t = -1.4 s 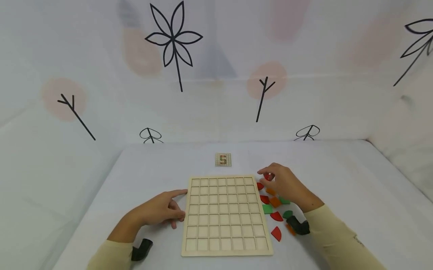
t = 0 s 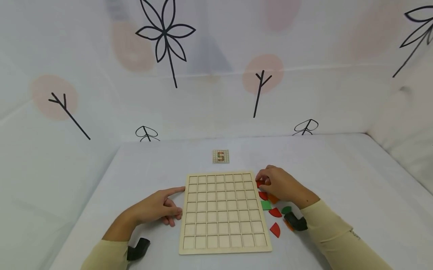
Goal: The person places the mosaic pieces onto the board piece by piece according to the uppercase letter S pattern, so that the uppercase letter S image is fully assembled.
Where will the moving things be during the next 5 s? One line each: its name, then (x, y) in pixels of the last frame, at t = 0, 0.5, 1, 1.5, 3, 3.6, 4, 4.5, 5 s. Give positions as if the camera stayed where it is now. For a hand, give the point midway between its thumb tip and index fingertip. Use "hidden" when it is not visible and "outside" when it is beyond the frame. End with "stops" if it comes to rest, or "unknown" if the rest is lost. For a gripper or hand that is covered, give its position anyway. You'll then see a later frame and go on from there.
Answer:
red quarter-circle mosaic piece: (260, 183) (260, 183) (258, 183) (258, 180) (231, 176) (229, 184) stops
right hand: (264, 186) (264, 186) (262, 186) (261, 183) (236, 173) (234, 183) (234, 185) stops

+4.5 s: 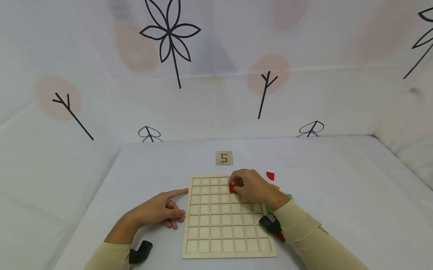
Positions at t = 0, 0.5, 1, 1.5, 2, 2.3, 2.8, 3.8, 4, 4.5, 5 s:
orange square mosaic piece: (278, 203) (278, 203) (278, 203) (278, 203) (278, 203) (278, 201) (278, 201) (272, 194) (265, 190) (247, 183) (236, 176)
right hand: (239, 188) (237, 189) (249, 180) (275, 188) (279, 202) (281, 206) (282, 206) (278, 197) (270, 193) (251, 188) (241, 179)

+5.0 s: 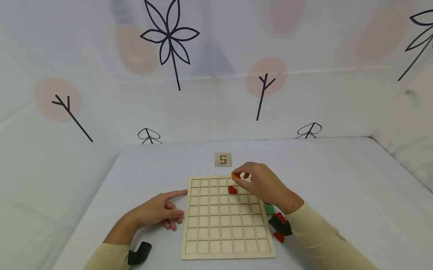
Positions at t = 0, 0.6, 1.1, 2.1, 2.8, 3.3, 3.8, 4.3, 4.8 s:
orange square mosaic piece: (235, 176) (221, 171) (220, 183) (222, 189) stops
right hand: (239, 180) (226, 174) (224, 186) (226, 192) (226, 192) (227, 191) (228, 190) (227, 190) (250, 170)

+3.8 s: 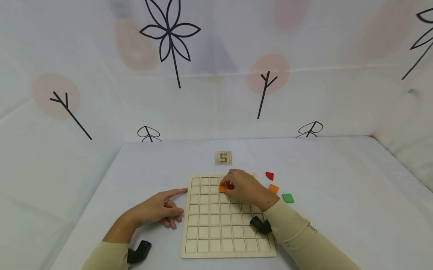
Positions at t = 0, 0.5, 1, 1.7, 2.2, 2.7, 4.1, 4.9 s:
right hand: (228, 190) (228, 190) (251, 170) (273, 173) (274, 178) (275, 179) stops

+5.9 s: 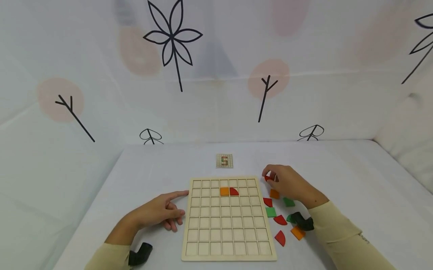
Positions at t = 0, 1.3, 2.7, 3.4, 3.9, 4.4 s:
red quarter-circle mosaic piece: (268, 178) (235, 180) (214, 187) (214, 192) stops
right hand: (271, 181) (242, 180) (222, 188) (221, 192) stops

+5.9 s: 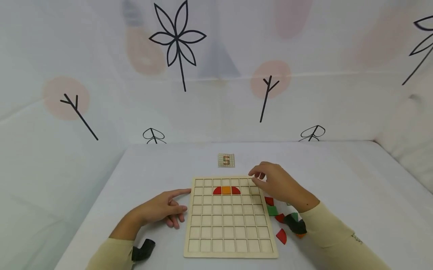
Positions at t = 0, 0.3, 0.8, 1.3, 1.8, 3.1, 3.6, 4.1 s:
green square mosaic piece: (290, 200) (290, 200) (290, 200) (290, 200) (290, 200) (285, 198) (267, 193) (248, 185)
right hand: (257, 180) (271, 188) (291, 201) (293, 206) (294, 207) (291, 205) (273, 198) (254, 189)

